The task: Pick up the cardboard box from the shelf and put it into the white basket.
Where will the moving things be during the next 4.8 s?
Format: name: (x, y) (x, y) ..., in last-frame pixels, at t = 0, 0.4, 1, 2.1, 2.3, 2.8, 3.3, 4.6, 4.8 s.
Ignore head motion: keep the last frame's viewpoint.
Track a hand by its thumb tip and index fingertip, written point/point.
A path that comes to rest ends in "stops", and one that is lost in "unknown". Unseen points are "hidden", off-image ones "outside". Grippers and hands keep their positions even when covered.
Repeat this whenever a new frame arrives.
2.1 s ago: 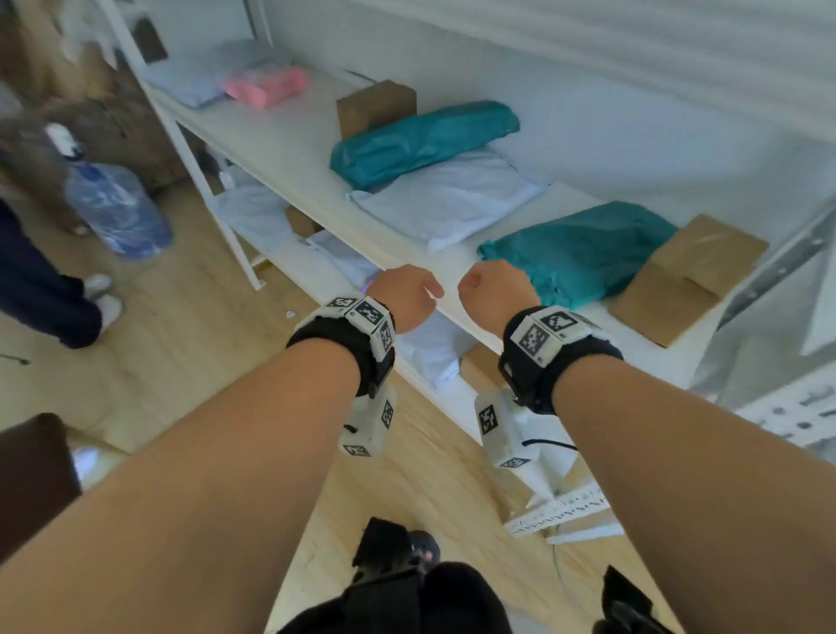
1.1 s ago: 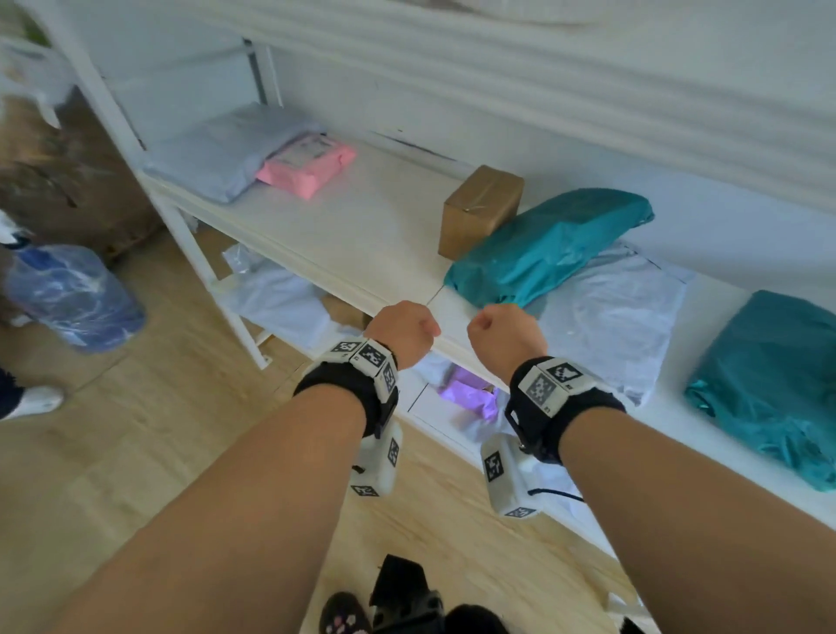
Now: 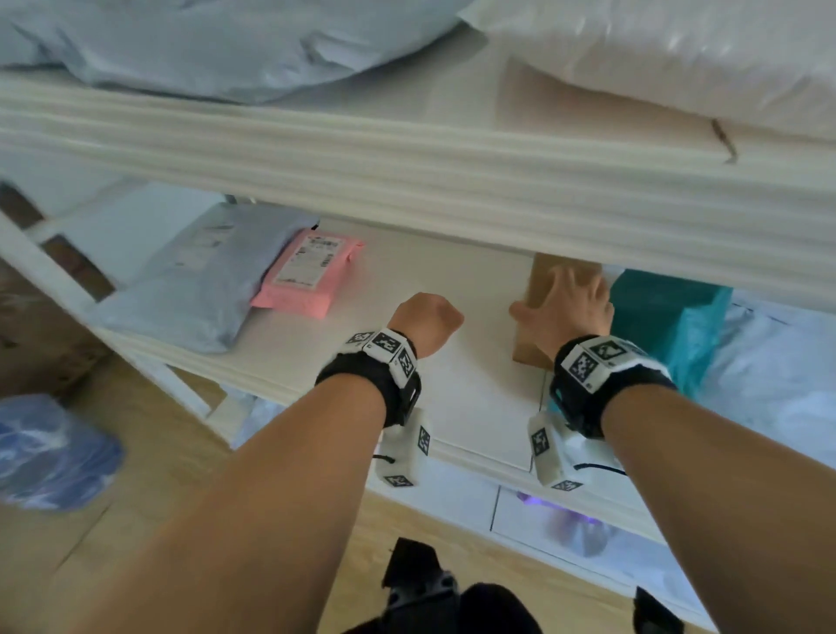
small cardboard box: (554, 303) (551, 318) (485, 302) (485, 304) (477, 299) (445, 326) (457, 310) outside outside
left hand: (454, 315)/(449, 326) (449, 323)/(458, 330) (425, 281)/(433, 307) (441, 283)/(441, 313) (440, 281)/(437, 294) (407, 279)/(413, 288) (435, 295)/(444, 308) outside outside
right hand: (515, 307)/(562, 273) (515, 309)/(563, 287) (507, 266)/(492, 276) (470, 284)/(500, 309) (467, 291)/(500, 308) (468, 290)/(479, 319) (444, 325)/(463, 336) outside outside

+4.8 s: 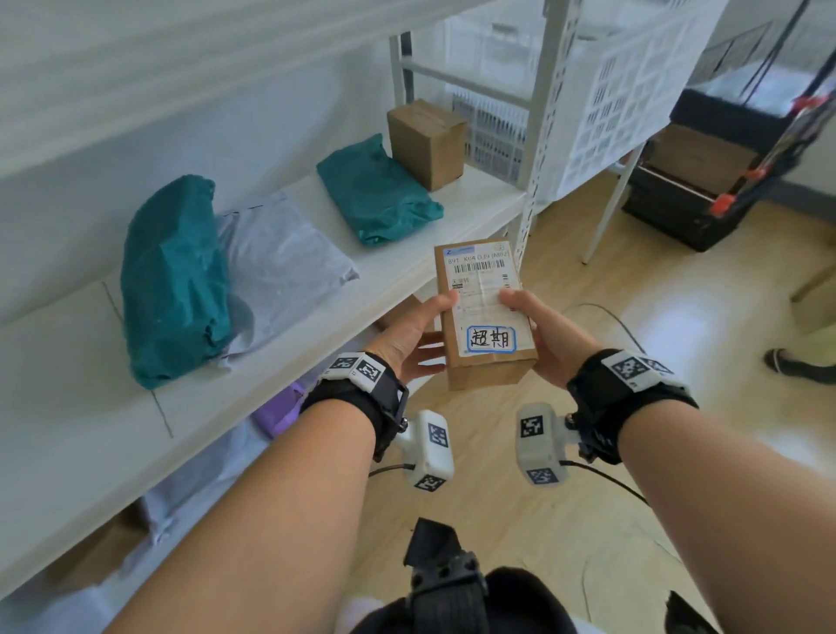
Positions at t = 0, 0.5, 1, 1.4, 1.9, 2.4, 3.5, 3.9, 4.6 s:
small cardboard box: (483, 314) (602, 236) (692, 87) outside outside outside (641, 45) (642, 45) (657, 29)
left hand: (461, 297)/(464, 318) (582, 217)/(580, 238) (684, 63)/(664, 84) outside outside outside (621, 48)/(611, 64) (620, 51)/(605, 71) (614, 1)/(594, 19)
right hand: (497, 295)/(484, 299) (616, 223)/(596, 234) (713, 69)/(688, 84) outside outside outside (631, 52)/(634, 40) (629, 41)/(633, 32) outside

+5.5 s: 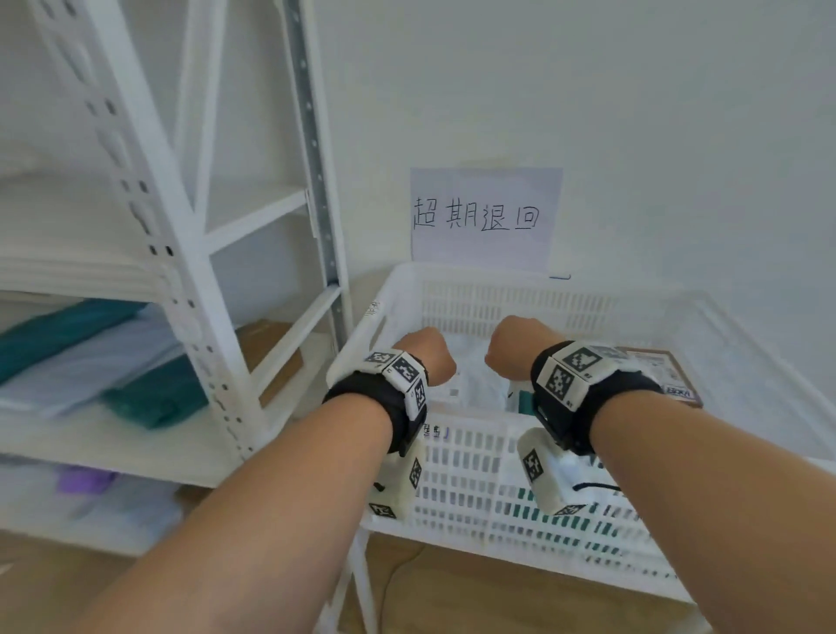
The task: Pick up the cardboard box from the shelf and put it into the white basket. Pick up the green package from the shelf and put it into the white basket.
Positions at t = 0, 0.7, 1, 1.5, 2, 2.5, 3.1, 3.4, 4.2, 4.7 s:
long green package: (63, 332) (63, 332) (63, 332) (63, 332) (63, 332) (56, 343) (39, 343) (24, 354) outside outside
left hand: (439, 363)/(435, 376) (150, 441)/(150, 456) outside/(3, 518) outside outside outside outside outside outside outside
right hand: (502, 353)/(508, 360) (230, 437)/(236, 447) (112, 471)/(131, 466) outside outside outside outside outside outside outside

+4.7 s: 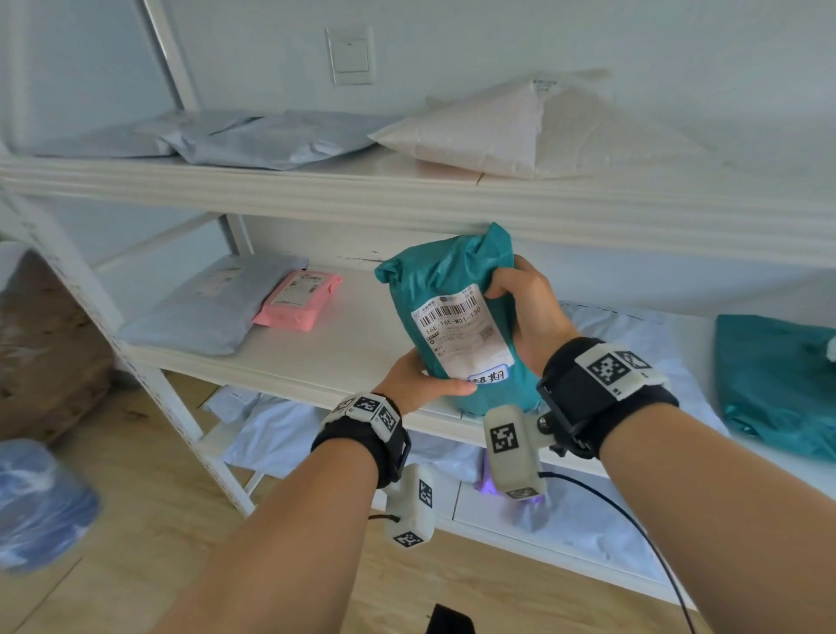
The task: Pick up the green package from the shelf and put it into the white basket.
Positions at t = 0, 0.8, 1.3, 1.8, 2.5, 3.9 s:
long green package: (462, 323) (508, 431) (506, 461) (522, 501) (704, 572) hidden
left hand: (471, 386)/(456, 357) (499, 432)/(494, 418) (499, 435)/(495, 426) (514, 489)/(520, 475) (644, 565)/(692, 549) unknown
right hand: (482, 299)/(475, 276) (523, 369)/(512, 389) (528, 390)/(515, 412) (552, 442)/(547, 459) (709, 627)/(708, 569) unknown

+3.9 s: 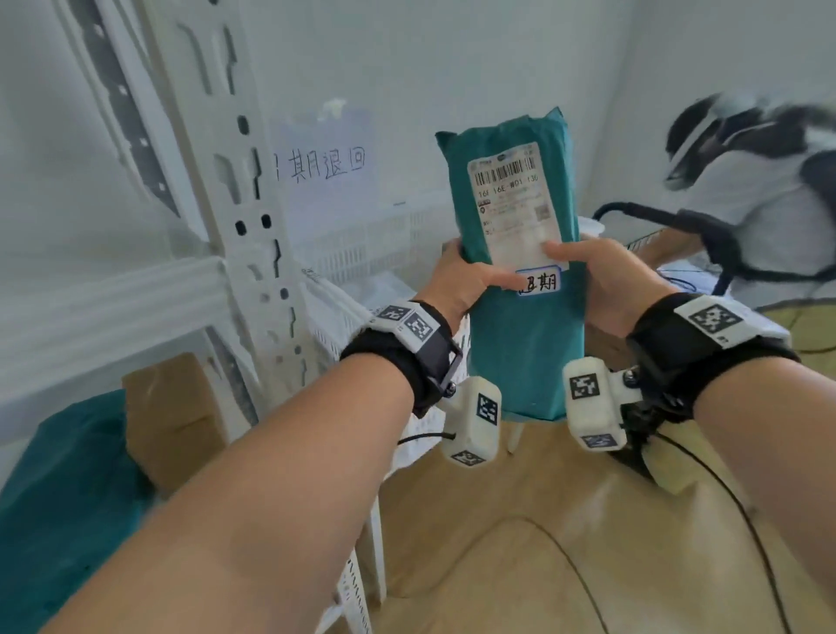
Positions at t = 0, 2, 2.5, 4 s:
long green package: (520, 268) (466, 303) (471, 309) hidden
left hand: (535, 289)/(510, 249) (439, 300)/(430, 312) (428, 268)/(417, 278) (327, 521)/(326, 513)
right hand: (540, 251)/(526, 240) (446, 290)/(447, 297) (437, 253)/(436, 261) (361, 438)/(355, 462)

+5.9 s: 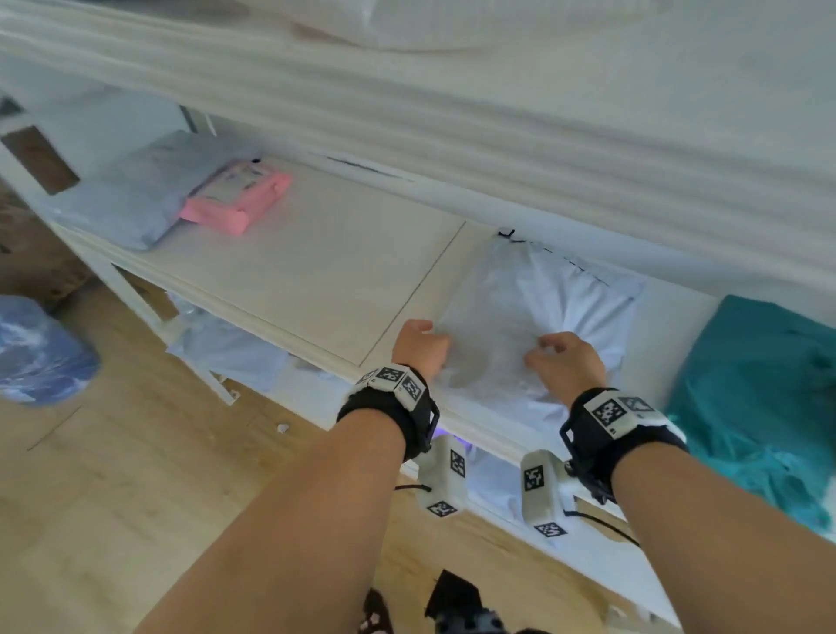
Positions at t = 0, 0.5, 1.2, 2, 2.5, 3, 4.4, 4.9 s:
light grey mailer bag: (536, 320) (529, 313) (542, 310) (515, 332) (437, 307) (377, 263) (398, 277) (379, 270)
small pink package: (238, 196) (238, 196) (238, 196) (238, 196) (238, 196) (238, 196) (258, 186) (248, 187)
left hand: (449, 339)/(434, 328) (485, 278)/(503, 294) (488, 282)/(473, 300) (448, 308)/(443, 285) (389, 287)/(376, 276) (312, 237)/(313, 225) (281, 201)/(288, 190) (358, 203)/(357, 213)
right hand: (533, 352)/(537, 339) (503, 274)/(520, 310) (595, 346)/(593, 342) (531, 348)/(545, 347) (470, 334)/(470, 317) (398, 278)/(401, 265) (409, 272)/(422, 276) (476, 289)/(500, 283)

